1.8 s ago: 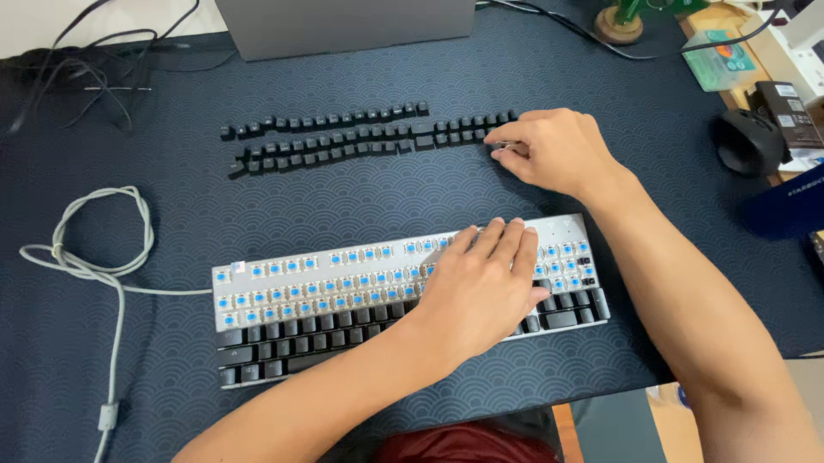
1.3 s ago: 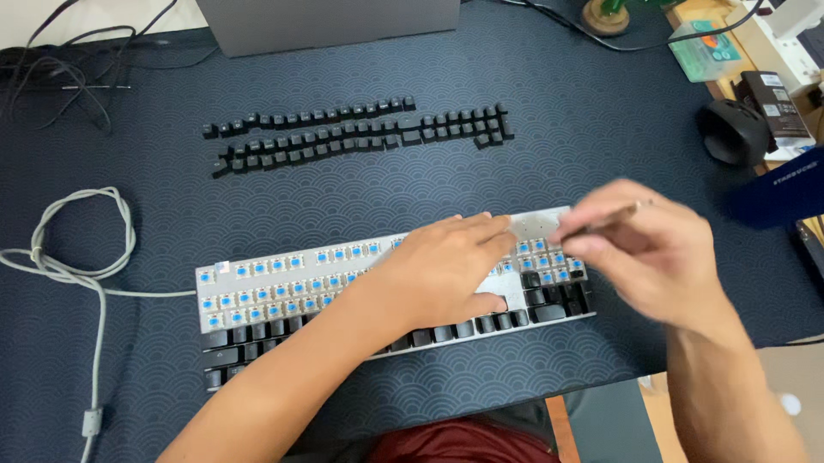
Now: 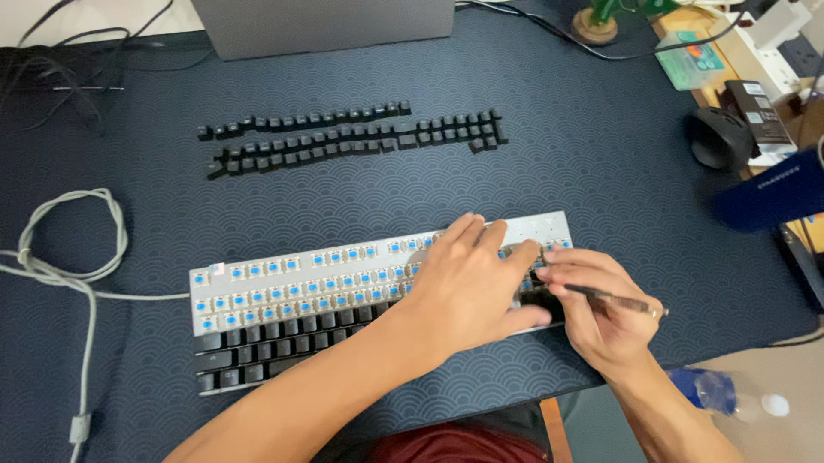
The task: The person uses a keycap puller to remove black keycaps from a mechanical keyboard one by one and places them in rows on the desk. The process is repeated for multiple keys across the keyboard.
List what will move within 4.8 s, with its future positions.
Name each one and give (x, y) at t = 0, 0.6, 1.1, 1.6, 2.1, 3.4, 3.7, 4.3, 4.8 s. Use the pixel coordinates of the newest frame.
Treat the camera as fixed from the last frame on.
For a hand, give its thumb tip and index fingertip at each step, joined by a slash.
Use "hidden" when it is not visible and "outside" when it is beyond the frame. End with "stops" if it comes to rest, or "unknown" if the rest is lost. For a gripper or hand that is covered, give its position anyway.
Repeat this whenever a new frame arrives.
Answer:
metal keycap puller: (603, 297) (615, 306) (612, 317) (526, 217) (470, 152) (470, 299) (459, 296) (451, 288) (456, 240)
small black keycap: hidden (540, 270) (542, 275) (498, 234) (459, 151) stops
wide black Enter keycap: hidden hidden hidden hidden (440, 301) (440, 301) (440, 301) (438, 291) (420, 220)
left hand: (542, 315)/(530, 251) (541, 275)/(544, 260) (541, 284)/(559, 256) (497, 246)/(506, 214) (406, 268)/(401, 229) (427, 323)/(430, 300) (434, 322)/(430, 297) (439, 308)/(418, 289) (414, 242)/(411, 233)
right hand: (552, 274)/(552, 277) (553, 274)/(565, 275) (550, 270)/(565, 279) (510, 256)/(508, 236) (465, 159)/(461, 145) (448, 330)/(468, 301) (440, 326)/(465, 290) (441, 303)/(472, 284) (449, 262)/(458, 235)

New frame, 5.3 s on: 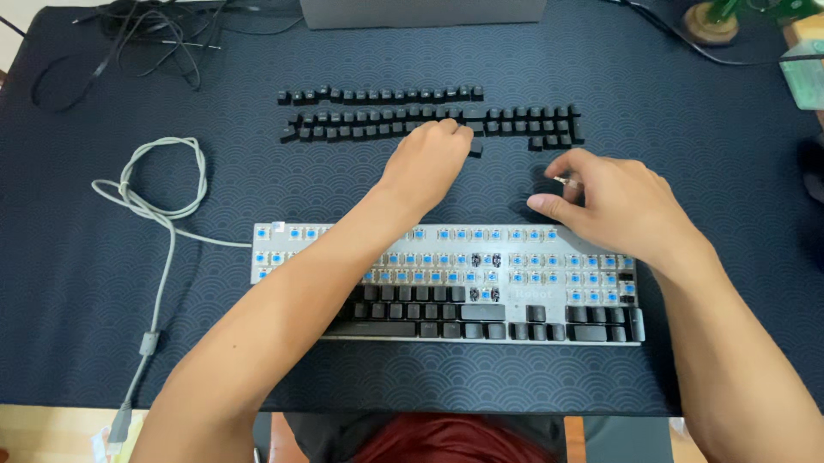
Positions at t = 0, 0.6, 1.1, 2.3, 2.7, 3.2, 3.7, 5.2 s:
metal keycap puller: (566, 181) (569, 184) (589, 145) (455, 312) (494, 295) (479, 305) (476, 297) (463, 149)
small black keycap: (457, 293) (457, 293) (457, 293) hidden hidden (438, 303) (435, 308) (447, 155)
left hand: (434, 157)/(453, 151) (449, 144)/(459, 142) (450, 146)/(459, 145) (442, 306)/(435, 286) (451, 309)/(435, 284) (455, 311)/(434, 296) (456, 321)/(433, 304) (411, 303)/(413, 296)
right hand: (536, 201)/(555, 178) (537, 208)/(556, 182) (589, 162)/(577, 124) (455, 311)/(442, 300) (467, 297)/(457, 290) (448, 313)/(445, 295) (445, 308)/(442, 297) (456, 164)/(450, 148)

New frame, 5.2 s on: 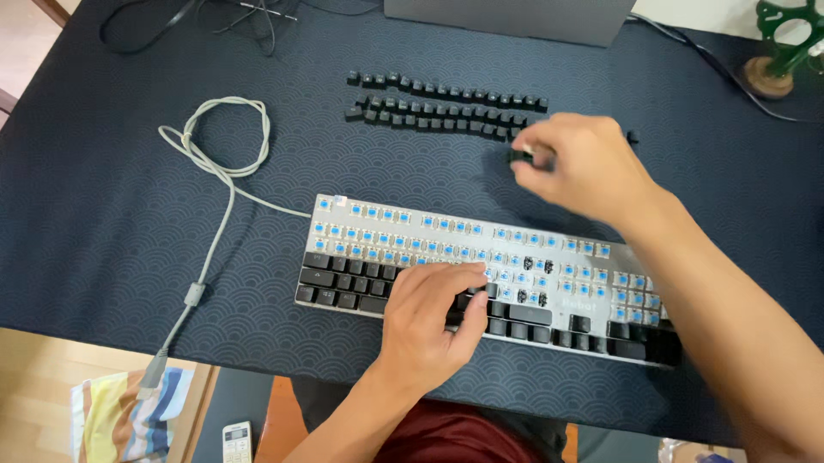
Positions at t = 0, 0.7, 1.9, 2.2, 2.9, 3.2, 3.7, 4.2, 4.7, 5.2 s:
metal keycap puller: (533, 154) (521, 143) (517, 300) (498, 302) (507, 317) (506, 316) (563, 317) (517, 335) (533, 207) (507, 137)
small black keycap: (491, 291) (491, 291) hidden hidden hidden (473, 301) (472, 294) (468, 296) (486, 203) (498, 141)
left hand: (478, 291)/(482, 284) (480, 293)/(484, 285) (475, 295)/(475, 276) (473, 295)/(475, 275) (498, 309)/(473, 289) (495, 313)/(473, 300) (484, 299)/(468, 294) (460, 296)/(461, 289) stops
right hand: (523, 167)/(519, 151) (518, 150)/(507, 142) (499, 303)/(493, 292) (490, 300)/(487, 290) (487, 317)/(484, 299) (484, 320)/(480, 300) (529, 284)/(531, 284) (477, 318)/(473, 287) (504, 217)/(503, 193) (501, 153)/(497, 130)

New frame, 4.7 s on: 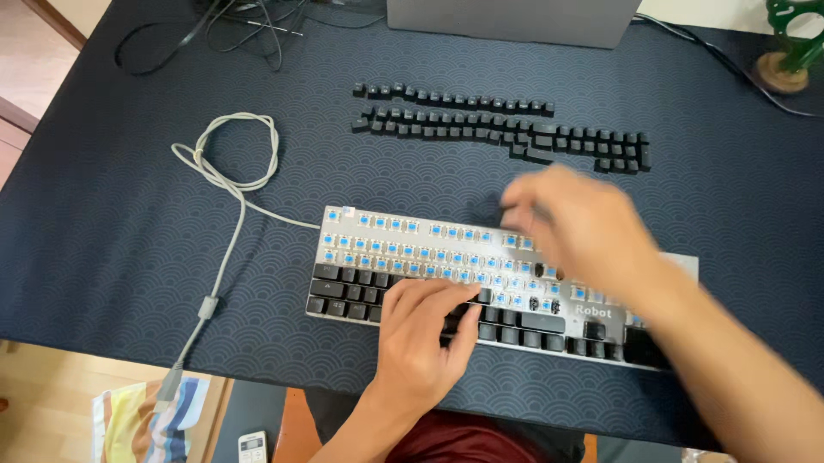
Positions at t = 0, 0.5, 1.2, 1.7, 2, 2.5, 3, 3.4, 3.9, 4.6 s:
metal keycap puller: (541, 213) (512, 143) (551, 224) (501, 309) (484, 313) (523, 317) (514, 315) (540, 293) (503, 340) (482, 140)
small black keycap: (492, 212) (504, 148) stops
small black keycap: (484, 296) (484, 296) (484, 296) (479, 300) (476, 303) (470, 307) (462, 300) (459, 297) (460, 300) (490, 149)
left hand: (475, 305)/(474, 292) (472, 305)/(472, 296) (473, 311)/(463, 288) (468, 312)/(459, 288) (465, 312)/(461, 288) (489, 311)/(470, 285) (466, 304)/(461, 284) (457, 301)/(458, 286) (454, 301)/(452, 291) (454, 307)/(446, 289)
right hand: (511, 224)/(510, 201) (507, 160)/(502, 137) (523, 247)/(517, 235) (491, 315)/(477, 296) (483, 312)/(475, 302) (492, 317)/(484, 298) (477, 310)/(473, 297) (518, 288)/(509, 285) (469, 316)/(459, 289) (490, 157)/(491, 140)

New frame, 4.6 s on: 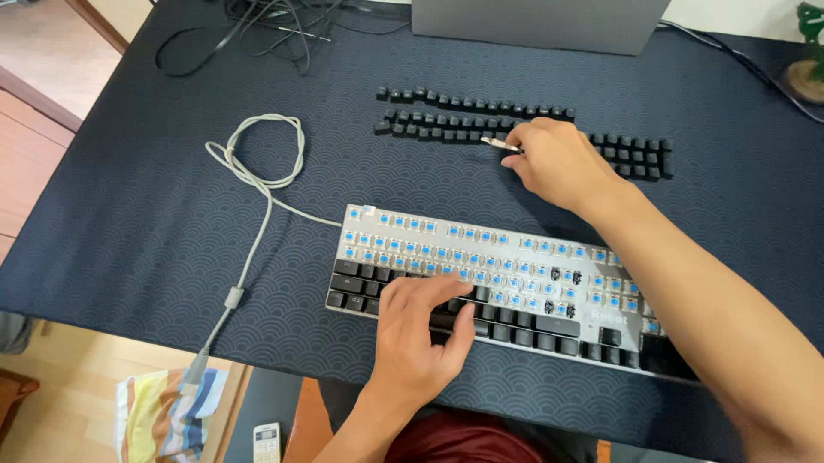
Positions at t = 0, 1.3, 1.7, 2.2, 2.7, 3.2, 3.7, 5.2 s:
metal keycap puller: (502, 144) (540, 255) (515, 276) (484, 301) (512, 302) (515, 293) (511, 347) (501, 154)
small black keycap: (482, 295) (482, 295) (477, 296) (471, 299) (465, 301) (465, 302) (464, 293) (492, 153)
left hand: (470, 306)/(463, 288) (465, 303)/(466, 286) (462, 303)/(458, 286) (458, 296)/(463, 280) (484, 299)/(466, 295) (482, 302)/(476, 286) (462, 291)/(467, 274) (441, 295)/(442, 279)
right hand: (510, 161)/(511, 144) (515, 273)/(522, 254) (475, 315)/(470, 301) (483, 296)/(472, 286) (481, 305)/(485, 289) (486, 296)/(487, 285) (505, 301)/(475, 297) (499, 162)/(492, 140)

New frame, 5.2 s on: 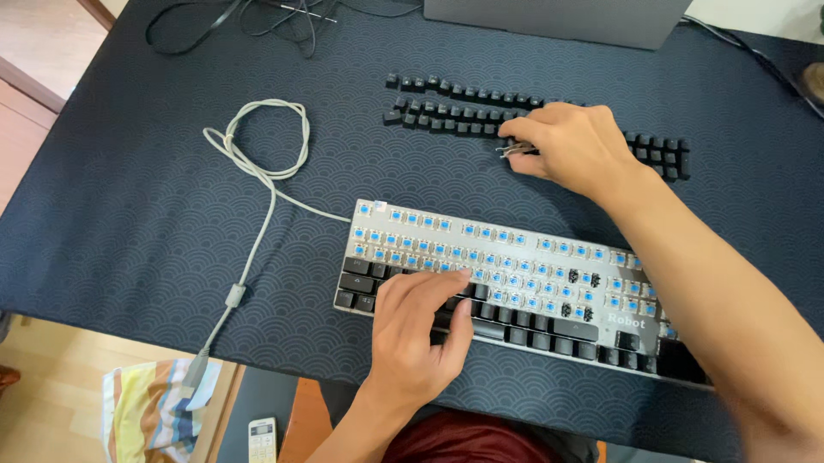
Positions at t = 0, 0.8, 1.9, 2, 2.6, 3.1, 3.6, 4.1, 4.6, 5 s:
metal keycap puller: (518, 149) (531, 245) (483, 311) (492, 297) (523, 295) (533, 311) (519, 344) (519, 152) (495, 143) (510, 97)
small black keycap: hidden (461, 289) hidden hidden (475, 304) (473, 297) (468, 295) (511, 143) (497, 145) (499, 144)
left hand: (464, 299)/(466, 283) (448, 299)/(447, 276) (452, 293)/(471, 279) (459, 291)/(474, 277) (496, 300)/(479, 294) (480, 294)/(478, 278) (452, 299)/(452, 282) (465, 302)/(465, 280) (464, 300)/(462, 275) (458, 299)/(459, 282)
right hand: (515, 157)/(508, 134) (513, 266)/(504, 247) (478, 300)/(476, 300) (483, 299)/(480, 289) (495, 309)/(490, 292) (490, 300)/(487, 291) (481, 308)/(475, 287) (521, 157)/(508, 134) (497, 150)/(485, 142) (515, 134)/(505, 90)

